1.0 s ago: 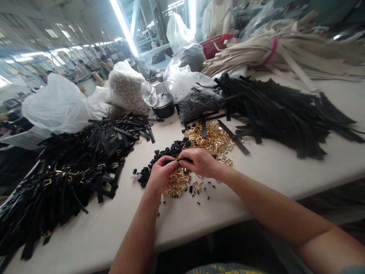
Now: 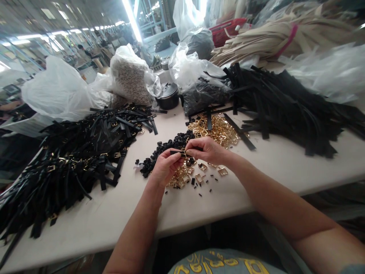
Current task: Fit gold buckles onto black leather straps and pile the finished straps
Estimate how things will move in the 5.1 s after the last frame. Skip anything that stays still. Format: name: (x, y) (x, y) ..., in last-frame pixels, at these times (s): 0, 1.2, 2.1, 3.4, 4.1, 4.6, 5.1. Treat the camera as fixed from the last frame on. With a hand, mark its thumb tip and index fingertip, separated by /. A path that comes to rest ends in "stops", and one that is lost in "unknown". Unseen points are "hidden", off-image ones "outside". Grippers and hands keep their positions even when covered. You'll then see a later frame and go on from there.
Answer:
black leather strap: (179, 152) (177, 153) (185, 154) (186, 157) (179, 154) (178, 152) (178, 150)
right hand: (186, 153)/(188, 156) (186, 155)/(187, 159) (186, 157)/(187, 157) (192, 157)/(188, 159) (186, 156)/(188, 157) (185, 151)/(188, 152) (185, 155)/(187, 155)

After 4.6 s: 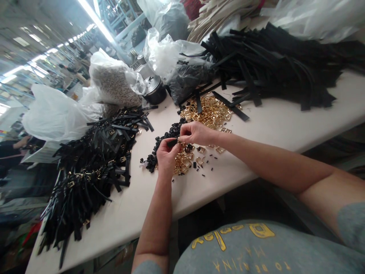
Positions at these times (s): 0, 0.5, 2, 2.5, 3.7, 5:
black leather strap: (174, 142) (173, 140) (178, 141) (185, 149) (171, 122) (158, 142)
gold buckle: (179, 139) (179, 140) (179, 136) (181, 143) (175, 140) (178, 147)
left hand: (181, 143)/(175, 141) (177, 141)/(175, 142) (172, 142)/(176, 142) (184, 147)/(180, 143) (176, 140)/(176, 140) (166, 142)/(171, 138)
right hand: (180, 139)/(183, 140) (181, 143)/(182, 142) (182, 140)/(182, 141) (185, 146)/(185, 147) (173, 143)/(171, 141) (175, 151)/(183, 151)

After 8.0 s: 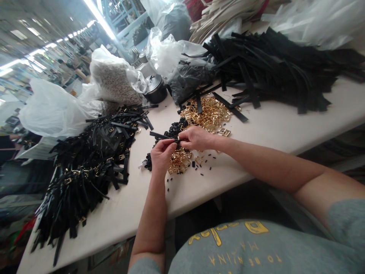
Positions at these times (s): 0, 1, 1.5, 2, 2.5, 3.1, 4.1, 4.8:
black leather strap: (165, 138) (162, 137) (162, 133) (162, 133) (160, 134) (162, 132) (159, 134) (158, 142)
left hand: (176, 144)/(173, 140) (175, 143)/(173, 141) (175, 144)/(173, 140) (176, 144)/(173, 140) (176, 143)/(173, 141) (172, 145)/(174, 140) (170, 139)/(170, 143) (174, 142)/(170, 139)
right hand: (182, 143)/(186, 145) (180, 144)/(183, 147) (179, 143)/(180, 147) (180, 142)/(178, 147) (180, 142)/(178, 145) (180, 143)/(178, 147) (177, 139)/(178, 141) (178, 142)/(179, 144)

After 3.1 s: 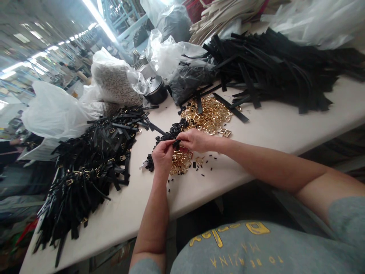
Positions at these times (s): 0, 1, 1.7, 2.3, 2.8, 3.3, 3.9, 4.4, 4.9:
black leather strap: (163, 133) (160, 135) (158, 143) (158, 147) (159, 145) (162, 147) (163, 149) (163, 149) (159, 149)

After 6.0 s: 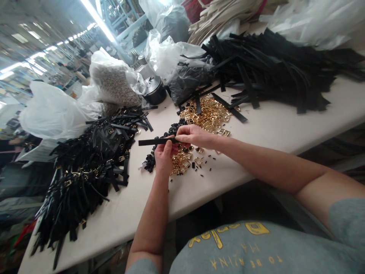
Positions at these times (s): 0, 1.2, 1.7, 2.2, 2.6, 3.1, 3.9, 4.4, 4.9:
black leather strap: (159, 141) (155, 143) (136, 145) (57, 190) hidden hidden hidden hidden hidden
gold buckle: (176, 138) (171, 141) (151, 141) (73, 175) hidden hidden hidden hidden hidden
small black keeper loop: (172, 139) (167, 141) (148, 142) hidden hidden hidden hidden hidden hidden
black leather strap: (229, 107) (229, 107) (229, 107) (229, 107) (230, 95) (193, 104) (175, 145) (175, 145) (167, 142)
left hand: (171, 141)/(172, 140) (170, 140)/(170, 139) (142, 141)/(141, 143) (53, 196)/(57, 183) (116, 153)/(115, 149) (159, 144)/(158, 141) (167, 145)/(164, 138) (172, 148)/(171, 140) (147, 147)/(156, 151)
right hand: (174, 139)/(179, 140) (168, 144)/(177, 143) (176, 135)/(180, 132) (183, 122)/(185, 123) (221, 99)/(223, 98) (200, 101)/(200, 104) (176, 148)/(176, 145) (177, 147)/(180, 148) (177, 141)/(180, 141)

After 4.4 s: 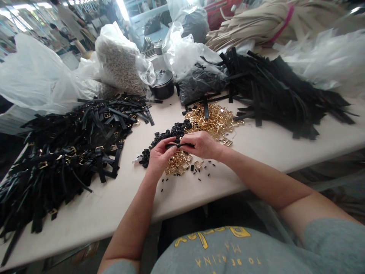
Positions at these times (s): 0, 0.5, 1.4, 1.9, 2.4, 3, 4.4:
black leather strap: (179, 145) (173, 140) (174, 142) (177, 145) (176, 144) (172, 144) (174, 146)
left hand: (176, 147)/(175, 139) (152, 141)/(159, 147) (172, 142)/(173, 149) (169, 141)/(172, 149) (170, 143)/(172, 148) (172, 141)/(173, 146) (171, 144)/(169, 141)
right hand: (181, 147)/(183, 149) (182, 141)/(184, 142) (179, 144)/(181, 144) (183, 139)/(177, 135) (181, 143)/(178, 137) (182, 142)/(180, 142) (179, 147)/(181, 147)

